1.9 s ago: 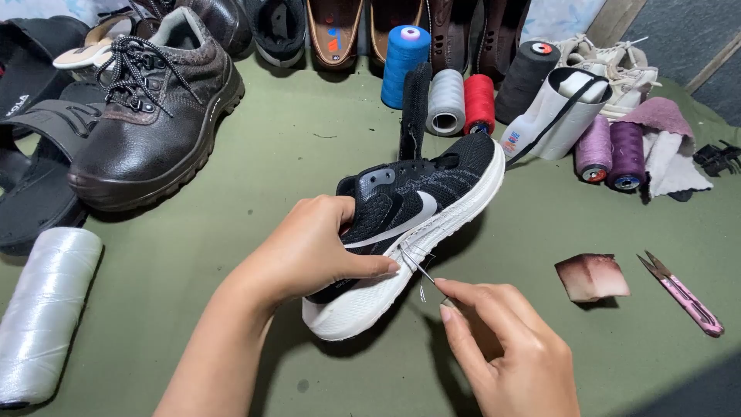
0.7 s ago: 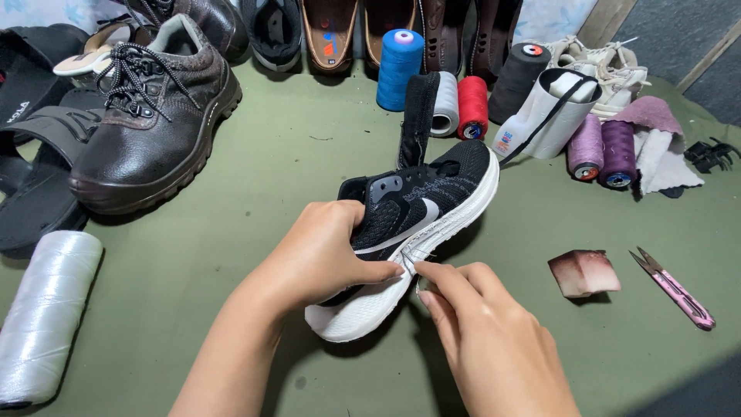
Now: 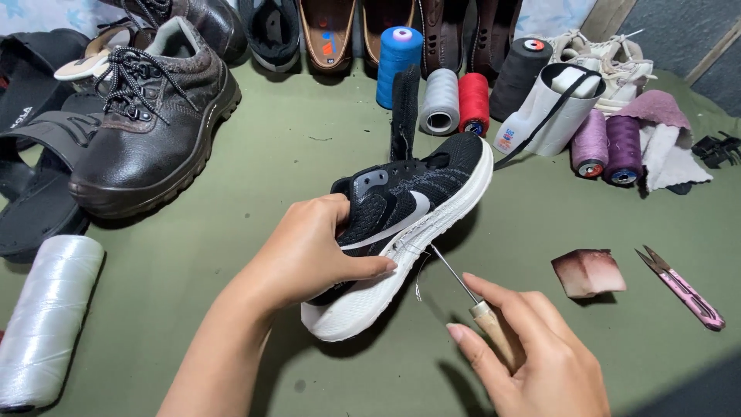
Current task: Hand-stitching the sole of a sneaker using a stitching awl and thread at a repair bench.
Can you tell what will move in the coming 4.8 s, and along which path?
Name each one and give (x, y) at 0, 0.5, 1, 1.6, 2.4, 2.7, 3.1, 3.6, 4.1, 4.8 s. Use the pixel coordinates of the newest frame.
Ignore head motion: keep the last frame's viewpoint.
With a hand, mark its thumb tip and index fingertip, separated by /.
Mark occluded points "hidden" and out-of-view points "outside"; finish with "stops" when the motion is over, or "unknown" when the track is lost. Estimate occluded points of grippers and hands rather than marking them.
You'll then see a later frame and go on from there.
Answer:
black sneaker with white sole: (401, 226) (421, 239) (425, 246) (391, 270) (377, 290) (383, 291) (380, 291) (375, 292) (387, 254) (376, 283)
stitching awl with wooden handle: (485, 315) (495, 299) (495, 295) (526, 273) (464, 250) stops
strand of white stitching thread: (418, 269) (418, 269) (418, 269) (418, 269) (391, 303) (397, 306) (396, 306) (397, 312) (421, 310) (365, 261)
left hand: (389, 268)/(351, 249) (407, 290)/(374, 279) (407, 308)/(412, 316) (350, 275)/(334, 294) (369, 335)/(379, 318) (380, 342)/(383, 334) (377, 339)/(381, 344) (374, 339)/(373, 328) (387, 311)/(366, 334) (306, 201)/(291, 195)
right hand: (458, 328)/(467, 279) (464, 300)/(471, 307) (438, 301)/(480, 316) (515, 299)/(529, 275) (410, 309)/(416, 313) (428, 312)/(430, 329) (423, 314)/(430, 332) (420, 322)/(428, 335) (430, 323)/(429, 314) (383, 309)/(432, 348)

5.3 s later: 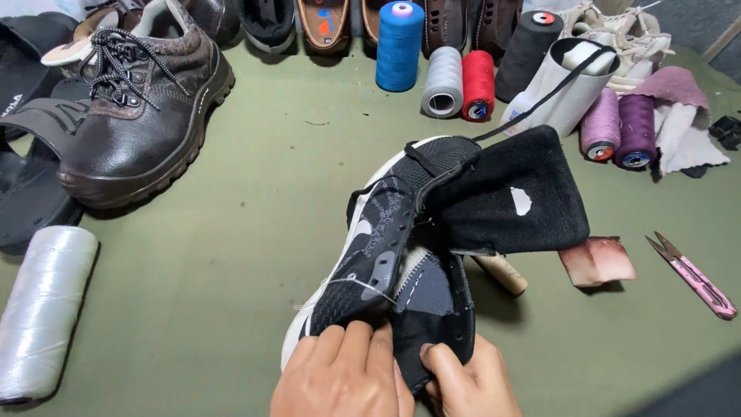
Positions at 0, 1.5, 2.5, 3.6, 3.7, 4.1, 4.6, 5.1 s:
black sneaker with white sole: (388, 272) (365, 253) (375, 262) (367, 261) (368, 263) (381, 264) stops
stitching awl with wooden handle: (489, 264) (489, 264) (489, 264) (549, 298) (493, 315) (472, 341) stops
strand of white stitching thread: (368, 286) (435, 293) (370, 301) (386, 292) stops
left hand: (385, 347)/(385, 323) (339, 297)/(304, 314) (346, 315)/(304, 323) (349, 279)/(350, 297) (351, 281)/(354, 297) (363, 292)/(357, 307) (364, 291)/(353, 315) (364, 291)/(357, 310)
right hand: (418, 344)/(448, 369) (474, 318)/(437, 293) (380, 315)/(378, 303) (681, 300)/(537, 282) (581, 322)/(591, 290) (446, 334)/(425, 323) (458, 339)/(462, 317) (450, 338)/(457, 319)

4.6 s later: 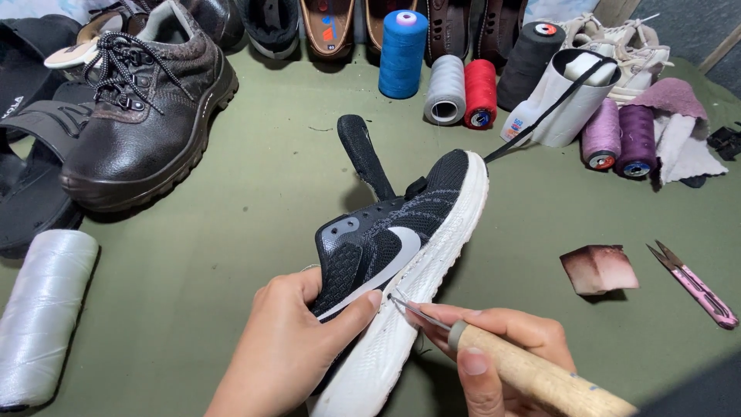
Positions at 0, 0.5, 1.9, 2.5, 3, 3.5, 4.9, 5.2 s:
left hand: (374, 297)/(362, 321) (374, 297)/(366, 316) (375, 298)/(377, 305) (375, 298)/(379, 302) (372, 297)/(375, 304) (375, 297)/(374, 311) (376, 298)/(383, 302) (376, 299)/(384, 299)
right hand: (477, 347)/(476, 325) (467, 347)/(471, 327) (467, 348)/(454, 324) (464, 354)/(469, 327) (481, 344)/(483, 323) (459, 353)/(443, 326) (477, 331)/(471, 319) (452, 334)/(457, 316)

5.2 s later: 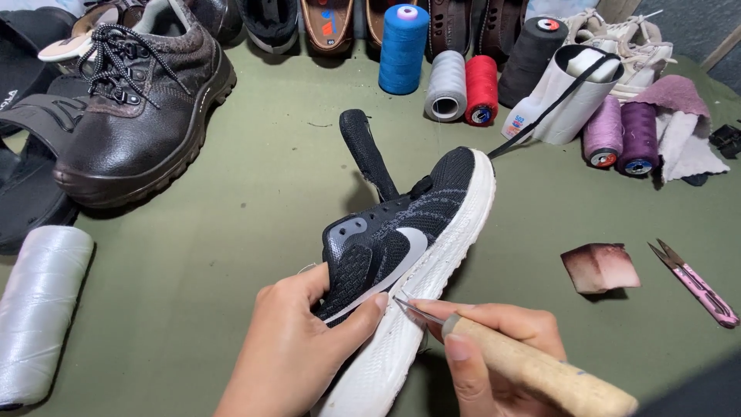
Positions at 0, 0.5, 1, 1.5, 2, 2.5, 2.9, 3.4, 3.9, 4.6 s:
stitching awl with wooden handle: (483, 344) (514, 347) (501, 348) (501, 347) (476, 339) (513, 354) (500, 344) (503, 342) (572, 333) (502, 340)
left hand: (377, 297)/(385, 297) (380, 297)/(385, 297) (379, 298)/(390, 290) (380, 297)/(389, 293) (378, 297)/(385, 301) (377, 297)/(379, 302) (384, 299)/(371, 321) (385, 307)/(377, 300) (382, 300)/(388, 277) (376, 301)/(370, 296)
right hand: (455, 333)/(459, 315) (508, 335)/(500, 324) (490, 336)/(486, 324) (487, 333)/(479, 322) (441, 328)/(441, 313) (502, 337)/(475, 321) (477, 328)/(467, 319) (485, 328)/(467, 316) (580, 331)/(569, 303) (527, 369)/(505, 323)

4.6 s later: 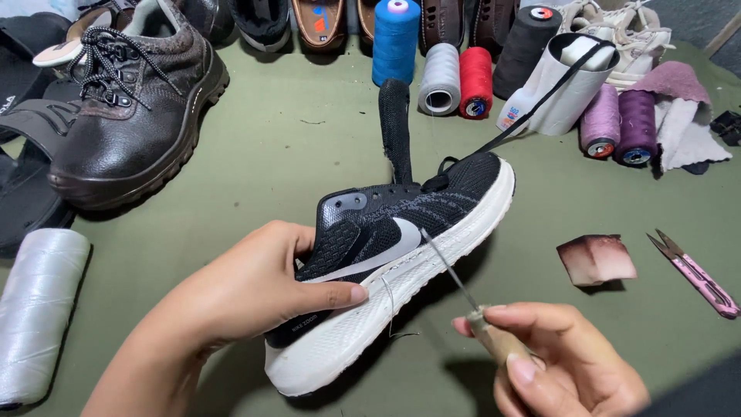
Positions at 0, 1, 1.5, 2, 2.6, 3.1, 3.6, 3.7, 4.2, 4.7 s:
black sneaker with white sole: (388, 261) (384, 257) (389, 259) (429, 226) (423, 226) (448, 231) (477, 275) (479, 277) (430, 273) (409, 271)
stitching awl with wooden handle: (490, 334) (449, 352) (448, 348) (478, 309) (458, 301) (485, 337) (489, 348) (489, 350) (493, 359) (474, 356)
strand of white stitching thread: (391, 305) (391, 305) (391, 305) (391, 305) (391, 305) (391, 305) (362, 336) (362, 336) (350, 302) (350, 302)
left hand: (363, 297)/(358, 292) (359, 291)/(358, 284) (363, 297)/(347, 298) (406, 261)/(364, 255) (403, 269)/(379, 251) (433, 316)/(408, 318) (418, 354)/(422, 351) (419, 356)/(422, 350) (396, 325)/(411, 343) (394, 321)/(403, 336)
right hand: (514, 362)/(493, 317) (471, 355)/(438, 326) (490, 357)/(429, 320) (493, 306)/(456, 285) (456, 310)/(455, 269) (479, 349)/(473, 319) (477, 366)/(475, 331) (477, 364)/(474, 332) (456, 360)/(464, 319) (447, 358)/(460, 340)

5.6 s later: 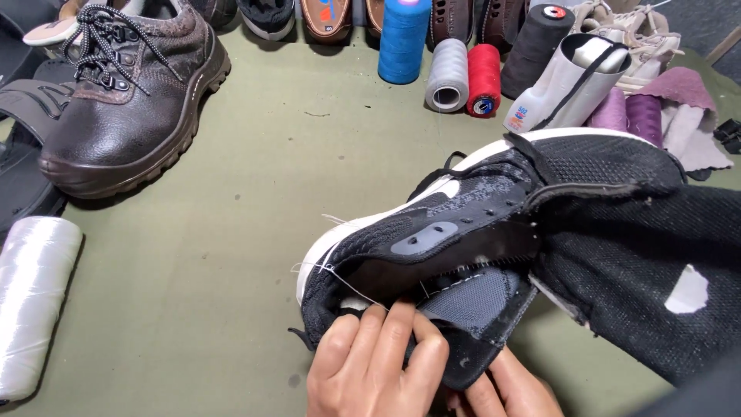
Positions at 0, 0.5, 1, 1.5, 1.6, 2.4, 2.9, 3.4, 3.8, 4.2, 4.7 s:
black sneaker with white sole: (469, 253) (465, 252) (462, 251) (452, 244) (459, 231) (445, 214) (436, 212) (442, 221) (444, 224) (442, 222) (439, 220)
stitching awl with wooden handle: (465, 400) (465, 402) (467, 398) (471, 375) (472, 370) (480, 325) (509, 321) (495, 319) (494, 310) (491, 306) (490, 305)
strand of white stitching thread: (359, 293) (354, 298) (354, 298) (352, 278) (355, 242) (437, 282) (446, 288) stops
left hand: (411, 315)/(416, 326) (397, 316)/(410, 328) (397, 314)/(413, 329) (400, 298)/(411, 320) (396, 265)/(414, 294) (417, 254)/(400, 225) (415, 256)/(392, 227) (421, 263)/(397, 235) stops
right hand: (456, 347)/(432, 321) (453, 353)/(426, 327) (453, 363)/(424, 333) (478, 371)/(444, 328) (482, 355)/(461, 302) (485, 306)/(468, 270) (500, 322)/(484, 290) (486, 322)/(474, 291) (485, 312)/(473, 283) (484, 309)/(467, 284) (485, 308)/(467, 286)

